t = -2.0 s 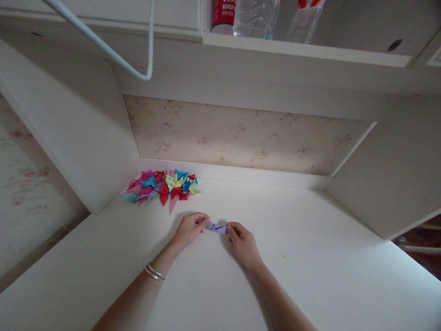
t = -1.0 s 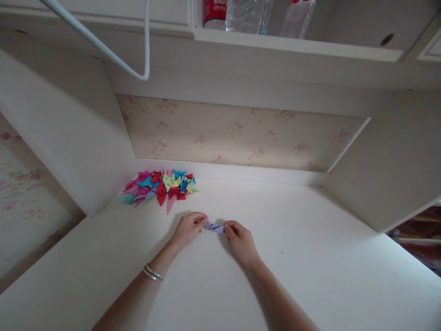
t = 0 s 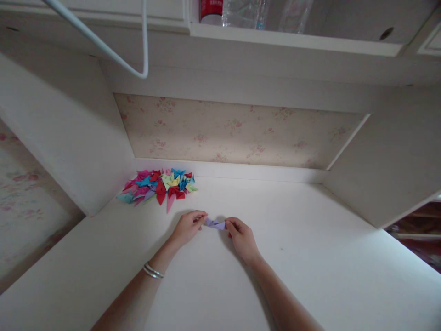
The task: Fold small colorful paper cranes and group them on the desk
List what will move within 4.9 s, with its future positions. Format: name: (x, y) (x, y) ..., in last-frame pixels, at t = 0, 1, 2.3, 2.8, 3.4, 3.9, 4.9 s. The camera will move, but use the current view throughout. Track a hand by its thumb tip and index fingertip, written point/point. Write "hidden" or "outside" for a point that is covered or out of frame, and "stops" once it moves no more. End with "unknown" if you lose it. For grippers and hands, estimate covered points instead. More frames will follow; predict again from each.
purple paper crane: (216, 224) (242, 191) (238, 179) (238, 179) (235, 178) stops
left hand: (207, 218)/(208, 217) (235, 188)/(237, 189) (231, 177)/(230, 175) (232, 179)/(233, 176) (230, 177)/(232, 176) stops

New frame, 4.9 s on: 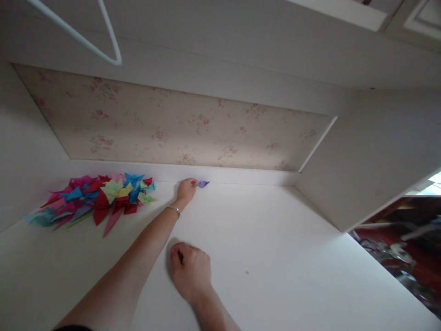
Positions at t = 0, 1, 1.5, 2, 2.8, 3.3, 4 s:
pale yellow paper crane: (145, 199) (145, 199) (145, 199) (150, 210) (160, 231) (149, 247) (147, 247)
left hand: (196, 184)/(197, 182) (148, 238)/(153, 235) (110, 247)/(117, 245) (118, 249)/(126, 245) (114, 245)/(123, 242) (120, 253)/(131, 241) (118, 253)/(127, 243)

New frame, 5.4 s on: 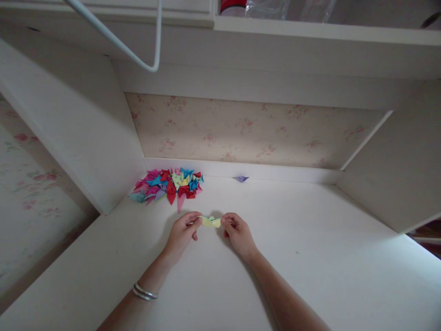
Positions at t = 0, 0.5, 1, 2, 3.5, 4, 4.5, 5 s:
pale yellow paper crane: (211, 222) (212, 222) (214, 223) (214, 222) hidden (242, 184) stops
left hand: (203, 219)/(201, 215) (203, 219)/(202, 215) (206, 222)/(205, 219) (204, 221)/(206, 221) (206, 219)/(209, 221) (204, 218)/(207, 219) (203, 219)/(205, 219) (183, 187)/(182, 185)

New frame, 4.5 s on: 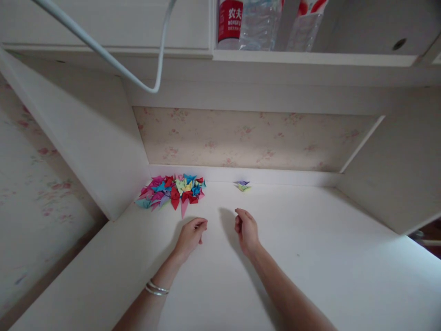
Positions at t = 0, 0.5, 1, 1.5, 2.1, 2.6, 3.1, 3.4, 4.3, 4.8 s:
light green paper crane: hidden (183, 183) (184, 184) (182, 182) (195, 185) (223, 229) (220, 224) stops
left hand: (206, 223)/(209, 222) (187, 193)/(186, 191) (178, 186)/(179, 185) (179, 183)/(178, 180) (191, 188)/(189, 185) (218, 226)/(216, 223) (213, 220)/(212, 218) stops
right hand: (237, 210)/(236, 213) (229, 217)/(225, 221) (228, 217)/(224, 221) (228, 217)/(224, 221) (228, 216)/(225, 220) (226, 218)/(222, 221) (229, 217)/(223, 223) (229, 217)/(222, 223) (229, 217)/(224, 226) (224, 221)/(223, 230)

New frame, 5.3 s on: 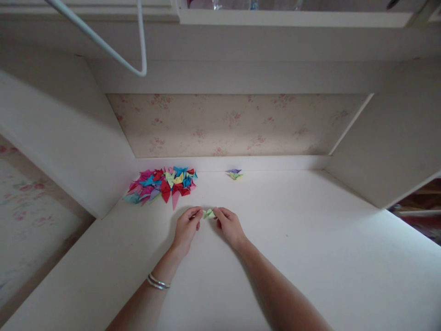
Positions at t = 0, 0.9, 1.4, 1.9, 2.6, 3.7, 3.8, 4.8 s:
light green paper crane: (209, 214) (211, 213) (211, 211) (212, 213) (211, 212) (208, 207) (207, 204) (236, 181)
left hand: (204, 210)/(202, 209) (203, 210)/(201, 208) (204, 210)/(203, 210) (204, 211)/(203, 211) (203, 211)/(201, 212) (201, 209)/(199, 210) (200, 206)/(197, 206) (233, 180)/(234, 180)
right hand: (216, 208)/(214, 220) (219, 206)/(216, 218) (221, 205)/(217, 217) (221, 205)/(216, 216) (220, 206)/(216, 215) (223, 206)/(217, 210) (220, 211)/(215, 218) (210, 220)/(207, 227)

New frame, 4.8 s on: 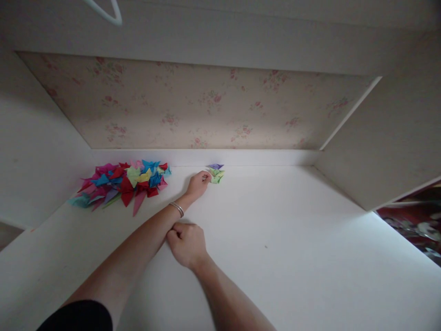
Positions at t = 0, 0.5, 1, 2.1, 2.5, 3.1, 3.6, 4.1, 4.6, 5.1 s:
red paper crane: (152, 191) (152, 191) (152, 191) (154, 198) (186, 229) (176, 240) (173, 237) (175, 238) (176, 237) (179, 232)
left hand: (210, 178)/(212, 178) (206, 183)/(205, 181) (156, 246)/(157, 248) (149, 236)/(140, 250) (160, 246)/(166, 238) (163, 253)/(171, 238) (159, 246)/(164, 242) (159, 247)/(162, 248) (157, 248)/(160, 251) (155, 246)/(157, 251)
right hand: (173, 232)/(169, 240) (174, 234)/(168, 243) (178, 229)/(173, 240) (156, 198)/(155, 202) (187, 229)/(188, 233) (178, 242)/(179, 245) (175, 246)/(176, 240) (178, 242)/(178, 245) (180, 241)/(180, 246) (181, 240)/(183, 247)

